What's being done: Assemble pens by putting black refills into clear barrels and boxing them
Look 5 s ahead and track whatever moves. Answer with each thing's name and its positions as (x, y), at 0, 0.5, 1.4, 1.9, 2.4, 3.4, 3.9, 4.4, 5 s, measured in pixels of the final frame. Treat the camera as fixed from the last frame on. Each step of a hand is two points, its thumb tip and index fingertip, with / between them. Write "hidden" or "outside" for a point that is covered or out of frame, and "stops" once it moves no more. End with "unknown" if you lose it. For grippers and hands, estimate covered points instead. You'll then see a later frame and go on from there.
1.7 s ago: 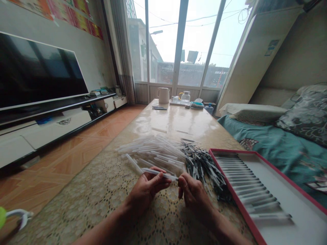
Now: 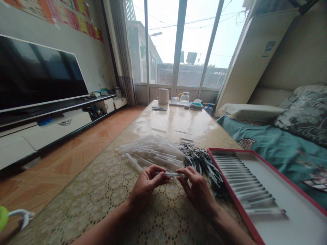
clear pen barrel: (170, 174) (189, 172) (185, 177) (185, 174) (179, 174) (174, 179) (173, 183) (176, 172) (261, 205)
clear pen cap: hidden hidden (168, 181) (172, 189) (163, 171) (162, 177) (163, 180) (167, 166) (246, 201)
left hand: (166, 173)/(165, 172) (162, 173)/(161, 171) (163, 189)/(170, 177) (166, 192)/(173, 187) (163, 172)/(163, 172) (165, 174)/(164, 177) (167, 180)/(166, 183) (164, 173)/(165, 168) (166, 174)/(165, 172)
right hand: (180, 176)/(176, 176) (193, 172)/(195, 177) (191, 177)/(194, 184) (192, 175)/(194, 181) (190, 176)/(193, 182) (179, 182)/(180, 188) (177, 184)/(180, 198) (181, 174)/(181, 183) (270, 206)/(269, 212)

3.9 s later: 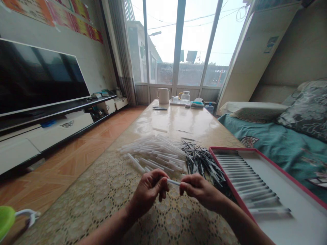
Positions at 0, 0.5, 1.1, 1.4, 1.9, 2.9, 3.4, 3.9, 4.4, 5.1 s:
clear pen barrel: (175, 183) (178, 171) (264, 204) (271, 211) (267, 214) (272, 214) stops
clear pen cap: (165, 180) (169, 165) (249, 200) (253, 209) hidden hidden hidden hidden hidden hidden
clear pen barrel: hidden hidden hidden hidden hidden (176, 166) (160, 170) (160, 170) (148, 166) (149, 166)
black pen refill: hidden hidden hidden hidden hidden hidden hidden (192, 157) (183, 164) (178, 166)
left hand: (169, 179)/(168, 182) (166, 172)/(166, 168) (168, 173)/(167, 172) (167, 173)/(167, 172) (166, 172)/(166, 172) (164, 170)/(164, 171) (163, 169)/(164, 169) (162, 169)/(164, 169) (152, 165)/(153, 164) (153, 165)/(155, 164)
right hand: (179, 184)/(182, 198) (183, 173)/(183, 182) (274, 206)/(273, 211) (281, 221)/(278, 227) (273, 216)/(267, 209) (185, 170)/(183, 171) (186, 170)/(185, 171) (195, 162)/(192, 159) (198, 163)/(197, 167) (193, 165)/(191, 170)

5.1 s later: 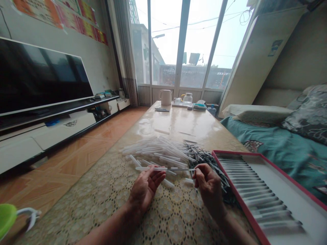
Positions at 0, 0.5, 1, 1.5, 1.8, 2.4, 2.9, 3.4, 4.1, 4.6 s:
clear pen barrel: (151, 169) (153, 167) (155, 169) (158, 171) (159, 171) (161, 172) stops
left hand: (156, 167)/(157, 167) (154, 166)/(157, 166) (157, 167)/(158, 169) (160, 170)/(160, 170) (162, 171)/(161, 170) (164, 172)/(163, 170) (165, 172)/(164, 171) (167, 172)/(166, 171) stops
right hand: (196, 169)/(194, 173) (201, 165)/(200, 169) (206, 176)/(204, 174) (203, 171)/(200, 173) (202, 168)/(200, 168) (180, 175)/(181, 176) (178, 178)/(179, 178) (180, 176)/(179, 181) (181, 176)/(180, 187) (179, 178)/(179, 182)

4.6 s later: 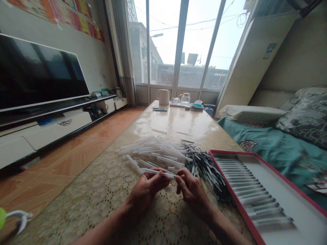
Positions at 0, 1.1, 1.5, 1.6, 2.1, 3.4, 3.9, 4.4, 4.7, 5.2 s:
clear pen barrel: (159, 173) (159, 174) (159, 174) (160, 174) (160, 175) (176, 166) (175, 166) (173, 173) (172, 174) (170, 175)
clear pen cap: hidden hidden hidden hidden hidden (146, 173) (148, 176) (150, 168) (153, 169) (156, 171)
left hand: (164, 172)/(164, 173) (163, 172)/(165, 173) (163, 173)/(165, 173) (164, 173)/(165, 173) (169, 179)/(168, 177) (146, 174)/(149, 172) (147, 176)/(151, 175) (153, 164)/(150, 166) (154, 166)/(151, 168) (159, 169)/(155, 172)
right hand: (176, 178)/(176, 182) (177, 178)/(177, 187) (177, 177)/(178, 187) (177, 176)/(178, 187) (175, 181)/(173, 182) (183, 174)/(182, 175) (183, 175)/(181, 175) (185, 180)/(182, 181) (184, 182)/(182, 183) (181, 181)/(179, 182)

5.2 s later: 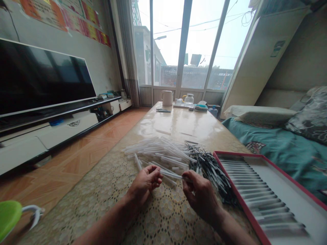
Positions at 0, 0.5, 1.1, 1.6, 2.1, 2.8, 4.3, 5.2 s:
clear pen barrel: (174, 175) (174, 179) (172, 179) (204, 150) (295, 238) hidden (255, 190) (255, 190)
clear pen cap: (160, 171) (163, 175) (162, 175) (196, 140) (277, 237) hidden hidden hidden
red shallow box of pens: (273, 198) (273, 198) (273, 198) (273, 198) (273, 198) (272, 198) (246, 165) (246, 166)
left hand: (163, 168)/(159, 172) (167, 171)/(165, 176) (169, 173)/(167, 176) (168, 171)/(167, 169) (171, 173)/(170, 173) (171, 175)/(170, 177) stops
right hand: (185, 181)/(183, 182) (181, 182)/(184, 188) (180, 181)/(182, 193) (213, 163)/(208, 162) (308, 238)/(301, 240) (226, 190)/(227, 198) (226, 174)/(225, 177) (186, 166)/(185, 167)

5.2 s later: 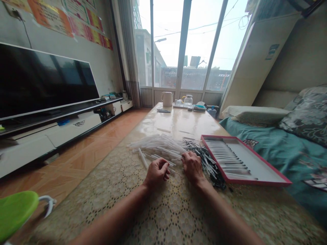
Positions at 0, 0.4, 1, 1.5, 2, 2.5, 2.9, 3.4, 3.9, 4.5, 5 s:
clear pen barrel: (175, 154) (164, 159) (163, 159) (161, 160) (161, 160) (149, 156) (154, 157) (158, 159) (157, 152) (159, 154) (166, 162)
black pen refill: hidden hidden hidden (200, 151) (202, 150) (182, 163) (177, 164) (176, 166) hidden hidden hidden
left hand: (171, 163)/(170, 166) (166, 159)/(168, 157) (160, 155)/(162, 160) (166, 159)/(165, 161) (166, 159)/(165, 161) (153, 156)/(154, 155) (158, 157)/(159, 157) (164, 159)/(165, 161) (158, 153)/(161, 151) (159, 155)/(162, 152) (169, 164)/(169, 161)
right hand: (183, 158)/(182, 159) (177, 163)/(174, 162) (203, 157)/(204, 157) (207, 155)/(207, 157) (206, 155)/(204, 156) (188, 165)/(186, 167) (186, 169)/(183, 169) (185, 171)/(182, 171) (203, 158)/(200, 160) (205, 180)/(201, 179) (185, 161)/(185, 161)

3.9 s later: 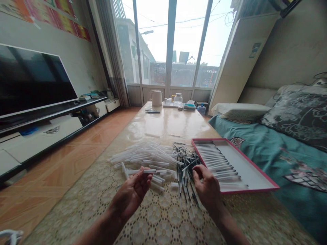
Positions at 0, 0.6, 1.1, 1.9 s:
clear pen barrel: (142, 171) (144, 175) (153, 182) (154, 183)
small black pen end plug: hidden hidden (173, 179) (170, 185)
left hand: (143, 173)/(146, 170) (144, 176)/(147, 172) (156, 183)/(157, 180) (158, 183)/(159, 183)
right hand: (194, 173)/(191, 174) (197, 195)/(193, 193) (175, 182)/(174, 182) (172, 189)/(171, 188)

